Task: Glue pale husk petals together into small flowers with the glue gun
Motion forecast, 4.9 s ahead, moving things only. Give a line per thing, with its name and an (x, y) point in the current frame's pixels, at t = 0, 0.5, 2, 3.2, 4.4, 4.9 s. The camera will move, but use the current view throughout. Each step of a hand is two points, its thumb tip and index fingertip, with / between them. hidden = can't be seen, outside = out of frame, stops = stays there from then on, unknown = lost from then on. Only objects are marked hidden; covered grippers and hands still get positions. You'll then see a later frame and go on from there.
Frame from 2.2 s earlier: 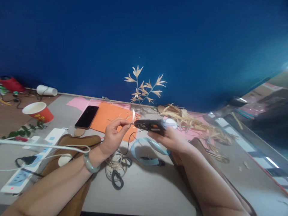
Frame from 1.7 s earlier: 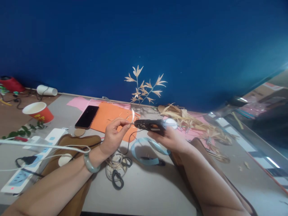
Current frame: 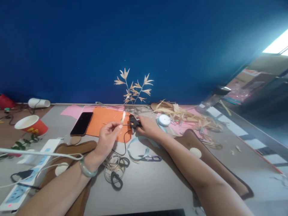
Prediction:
pale husk petal on thin stem: (124, 116) (127, 122) stops
left hand: (122, 125)/(121, 125) (126, 129)/(127, 129) (127, 129)/(126, 131) (127, 129)/(127, 131) (127, 129)/(126, 131) (128, 129)/(127, 127)
right hand: (138, 126)/(136, 119) (129, 129)/(126, 128) (131, 131)/(128, 127) stops

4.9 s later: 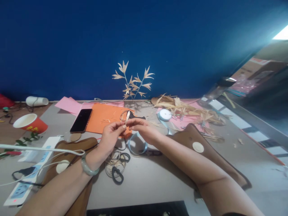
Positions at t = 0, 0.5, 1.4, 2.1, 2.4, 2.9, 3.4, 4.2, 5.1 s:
pale husk petal on thin stem: (128, 116) (128, 116) (127, 116) (126, 116) (126, 116) (120, 112) (116, 111) (108, 108) (114, 111)
left hand: (128, 125)/(127, 123) (128, 125)/(127, 124) (127, 125)/(126, 125) (127, 125)/(127, 125) (127, 125)/(127, 125) (122, 120)/(120, 121) (119, 119)/(117, 119) (114, 117)/(111, 116) (118, 120)/(116, 121)
right hand: (131, 128)/(127, 123) (131, 129)/(127, 124) (131, 129)/(126, 123) (132, 129)/(127, 123) (132, 130)/(127, 123) (132, 122)/(136, 119) (135, 124)/(133, 114) (128, 129)/(126, 126) (118, 156)/(117, 156)

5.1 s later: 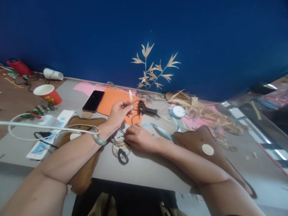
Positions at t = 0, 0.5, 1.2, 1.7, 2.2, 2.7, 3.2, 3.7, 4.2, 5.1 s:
pale husk petal on thin stem: (131, 96) (134, 97) (143, 105) (144, 105) (144, 106) stops
left hand: (134, 106)/(131, 106) (138, 106)/(136, 108) (147, 115)/(141, 115) (147, 115)/(141, 112) (146, 115)/(142, 115) (147, 118)/(144, 118) (147, 117)/(143, 117) (147, 117)/(143, 117) stops
right hand: (127, 141)/(125, 140) (144, 113)/(144, 114) (146, 110)/(146, 112) (146, 111)/(146, 112) (145, 111)/(146, 113) (150, 109)/(152, 110) (152, 106)/(152, 109) (147, 110)/(150, 111) stops

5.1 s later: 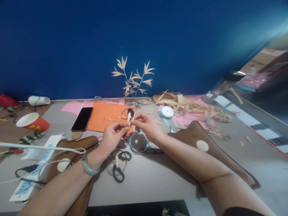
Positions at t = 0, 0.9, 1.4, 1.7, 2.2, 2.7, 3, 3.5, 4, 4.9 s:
black hot glue gun: (131, 113) (132, 116) (141, 101) (139, 102) (131, 110) (129, 115) stops
pale husk petal on thin stem: (129, 118) (119, 112) (115, 109) stops
pale husk petal: (132, 119) (122, 113) (118, 111) stops
left hand: (130, 127)/(128, 126) (123, 120)/(121, 120) (120, 117)/(117, 117) (119, 116)/(116, 117) stops
right hand: (131, 120)/(135, 121) (140, 118)/(137, 115) (139, 110)/(139, 110) (136, 114)/(136, 113) (133, 119)/(137, 122) (132, 122)/(133, 123) (133, 121)/(132, 121) (133, 121)/(134, 122) (132, 122)/(132, 121) (132, 122)/(135, 124)

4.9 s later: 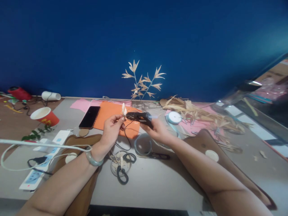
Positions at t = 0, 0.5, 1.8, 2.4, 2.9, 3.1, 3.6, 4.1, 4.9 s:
black hot glue gun: (139, 117) (139, 117) (140, 116) (143, 111) (138, 118) (143, 118) stops
pale husk petal on thin stem: (123, 109) (123, 108) (123, 109) (122, 108) (131, 113) (132, 115) (134, 118) stops
pale husk petal: (125, 112) (125, 111) (124, 111) (124, 111) (133, 117) (134, 118) (137, 120) stops
left hand: (126, 117)/(125, 118) (126, 117)/(125, 118) (127, 117)/(125, 118) (126, 116)/(124, 117) (133, 123)/(133, 125) (135, 124)/(134, 126) (137, 126)/(135, 127) stops
right hand: (140, 124)/(142, 127) (141, 123)/(143, 128) (140, 123)/(140, 122) (145, 117)/(143, 111) (139, 123)/(136, 116) (137, 124)/(133, 122) (136, 124)/(137, 127) stops

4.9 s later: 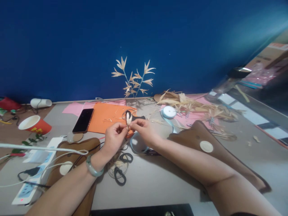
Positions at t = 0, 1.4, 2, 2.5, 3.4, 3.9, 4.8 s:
pale husk petal on thin stem: (128, 118) (126, 117) (125, 116) (123, 114) (119, 118) (119, 120) (119, 122)
pale husk petal: (130, 119) (129, 118) (128, 117) (125, 114) (123, 118) stops
right hand: (129, 124)/(131, 128) (128, 128)/(127, 126) (130, 126)/(126, 124) (125, 129)/(127, 128) (127, 127)/(129, 129) (128, 128)/(130, 130) (130, 130)/(130, 132)

